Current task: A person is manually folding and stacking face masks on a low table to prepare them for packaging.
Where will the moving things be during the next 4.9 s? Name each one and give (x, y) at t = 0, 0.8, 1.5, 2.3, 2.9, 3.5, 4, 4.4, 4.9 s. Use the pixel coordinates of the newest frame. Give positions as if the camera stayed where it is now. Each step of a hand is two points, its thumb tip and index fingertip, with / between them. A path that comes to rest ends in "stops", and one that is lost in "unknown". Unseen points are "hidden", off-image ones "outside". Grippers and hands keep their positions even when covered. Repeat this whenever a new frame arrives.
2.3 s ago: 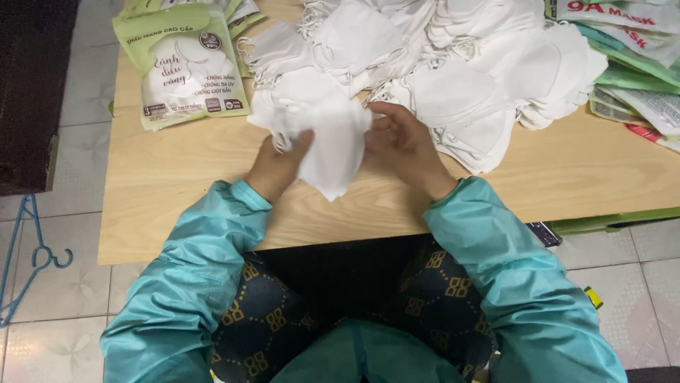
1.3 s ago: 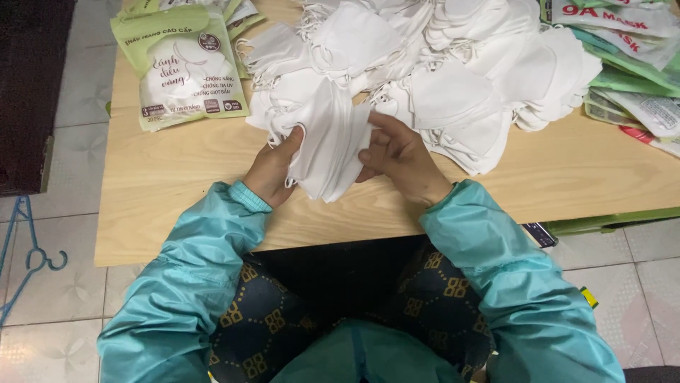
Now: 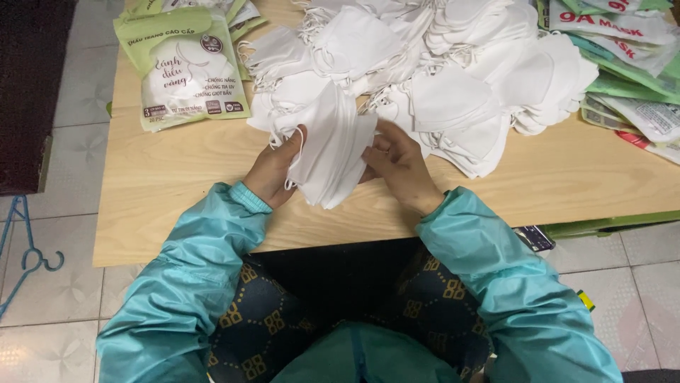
left hand: (295, 131)/(308, 126) (300, 133)/(312, 127) (299, 132)/(311, 128) (304, 135)/(313, 129) (303, 135)/(312, 129) (304, 135)/(312, 130) (307, 136)/(314, 130) (311, 141)/(314, 134) (307, 135)/(315, 132)
right hand: (365, 150)/(367, 113) (366, 154)/(360, 135) (362, 160)/(361, 123) (367, 149)/(369, 114) (366, 153)/(364, 119) (367, 150)/(358, 137) (368, 148)/(356, 139) (377, 141)/(366, 145) (368, 149)/(359, 136)

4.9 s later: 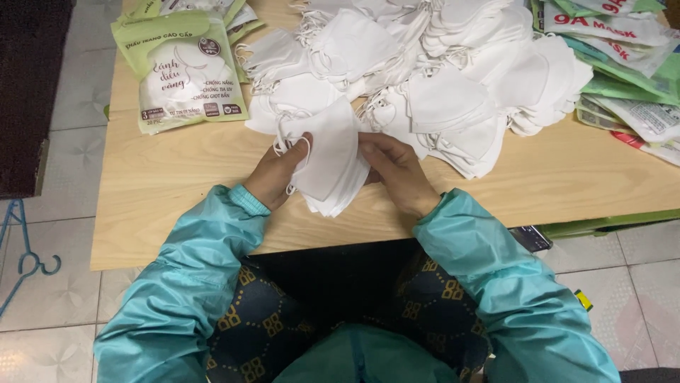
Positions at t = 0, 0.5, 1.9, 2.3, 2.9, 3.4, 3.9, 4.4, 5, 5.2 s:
stack of white folded masks: (325, 155) (325, 156) (334, 160) (319, 151) (314, 149) (323, 140) (263, 150) (382, 179) (420, 181) (422, 180)
green Bao An 9A pouch: hidden hidden (644, 64) (644, 64) (640, 63) (585, 87) (422, 115) (422, 115) (395, 128) (391, 127)
left hand: (305, 136)/(312, 133) (306, 138)/(312, 134) (322, 174)/(322, 149) (315, 167)/(308, 152) (311, 164)/(298, 154) (325, 152)/(312, 146) (264, 163)/(237, 166) (334, 162)/(340, 145) (383, 163)/(378, 131) (374, 176)/(368, 140)
right hand: (365, 150)/(357, 137) (360, 153)/(354, 135) (374, 160)/(373, 132) (584, 97)/(591, 85) (647, 79)/(630, 81) (545, 147)/(497, 145) (331, 216)/(321, 219) (392, 192)/(391, 176) (426, 181)/(430, 173) (429, 180)/(431, 173)

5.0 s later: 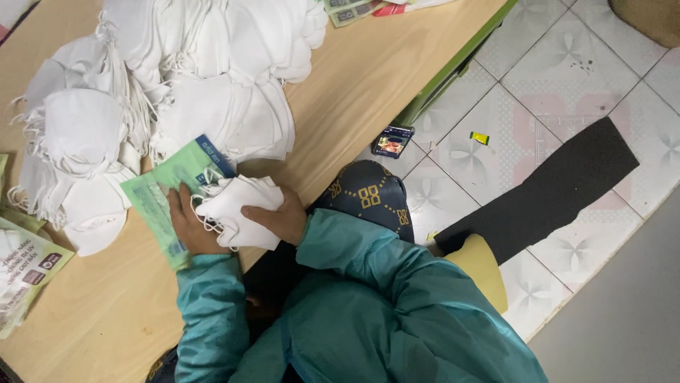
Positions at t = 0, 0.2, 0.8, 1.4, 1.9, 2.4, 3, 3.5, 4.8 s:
stack of white folded masks: (240, 211) (240, 209) (244, 208) (243, 208) (236, 231) (224, 246) (229, 235) hidden hidden
green Bao An 9A pouch: (173, 194) (169, 196) (170, 216) (166, 244) (167, 253) (154, 277) (152, 277) (177, 260) (106, 320)
left hand: (217, 201)/(182, 185) (217, 220)/(184, 198) (161, 256)/(133, 251) (224, 236)/(183, 223) (227, 244)/(206, 231) (206, 255)/(197, 251) (202, 266)/(186, 255) (225, 269)/(205, 256) (120, 360)/(102, 345)
right hand: (241, 209)/(247, 190) (244, 206)/(247, 192) (248, 205)/(252, 187) (245, 206)/(249, 188) (238, 217)/(238, 191) (221, 233)/(218, 213) (217, 248)/(214, 217) (233, 243)/(217, 236) (257, 113)/(205, 90)

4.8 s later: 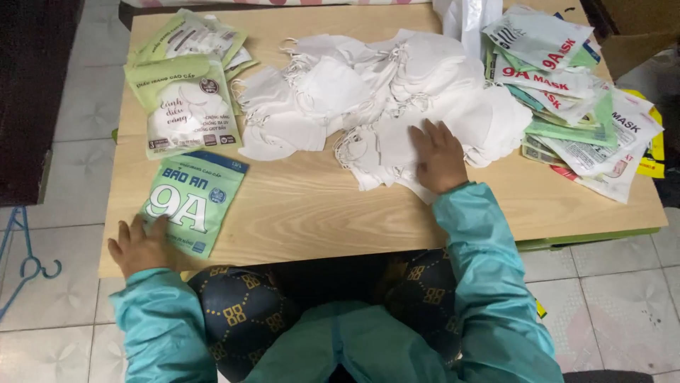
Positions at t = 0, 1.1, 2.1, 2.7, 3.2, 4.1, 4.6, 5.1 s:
small bunch of white masks: (409, 165) (346, 200) (352, 188) (357, 191) (350, 191) stops
stack of white masks with ear loops: hidden hidden (334, 216) (314, 208) (323, 220) (306, 209) (297, 205) (286, 200)
left hand: (166, 239)/(168, 217) (309, 201)/(312, 192) (311, 211)/(316, 208) (292, 208)/(283, 187) (300, 212)/(294, 188) (285, 206)/(290, 198) (275, 203)/(280, 195) (270, 201)/(272, 191)
right hand: (426, 164)/(414, 128) (361, 191)/(362, 174) (362, 203)/(369, 194) (380, 194)/(386, 194) (348, 213)/(355, 206) (371, 201)/(377, 193) (374, 199)/(381, 193) (367, 197)/(375, 197)

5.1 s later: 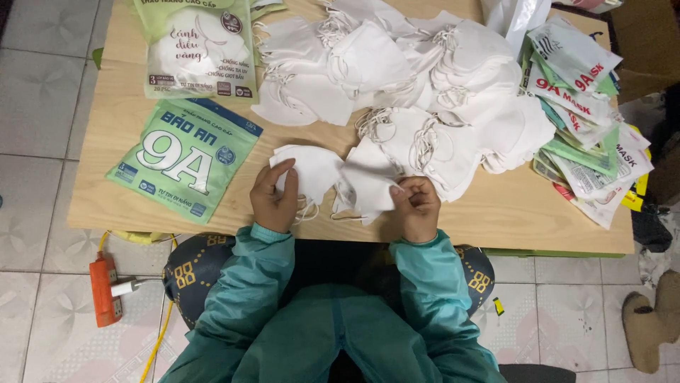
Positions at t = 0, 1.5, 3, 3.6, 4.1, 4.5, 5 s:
stack of white masks with ear loops: (308, 174) (311, 180) (311, 188) (303, 183) (314, 191) (310, 186) (309, 187)
right hand: (391, 186)/(400, 189) (384, 187)/(396, 176) (382, 188)/(395, 173) (390, 182)/(397, 182) (383, 186)/(397, 175) (390, 186)/(402, 175) (389, 188)/(403, 176)

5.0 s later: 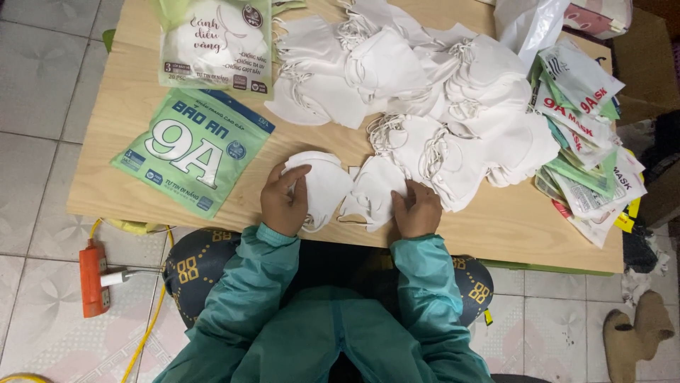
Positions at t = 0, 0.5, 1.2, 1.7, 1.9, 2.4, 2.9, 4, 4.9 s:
small bunch of white masks: (377, 191) (377, 191) (377, 191) (378, 192) (346, 200) (334, 205) (337, 201) hidden hidden
stack of white masks with ear loops: (319, 188) (319, 189) (320, 189) (315, 188) (314, 185) (328, 201) (329, 199) (313, 180) (330, 196)
single white mask: hidden hidden hidden hidden hidden hidden hidden (382, 184) (335, 198)
left hand: (300, 178)/(311, 168) (302, 179)/(312, 169) (303, 179)/(312, 168) (306, 173)/(308, 168) (308, 174)/(315, 173) (310, 179)/(316, 182) (305, 175)/(313, 179) (294, 172)/(298, 161) (311, 181)/(310, 170)
right hand: (393, 193)/(407, 183) (395, 193)/(404, 186) (393, 195)/(406, 185) (405, 188)/(407, 188) (379, 192)/(380, 188) (355, 195)/(364, 184) (379, 192)/(379, 190) (415, 188)/(415, 187) (457, 174)/(487, 170)

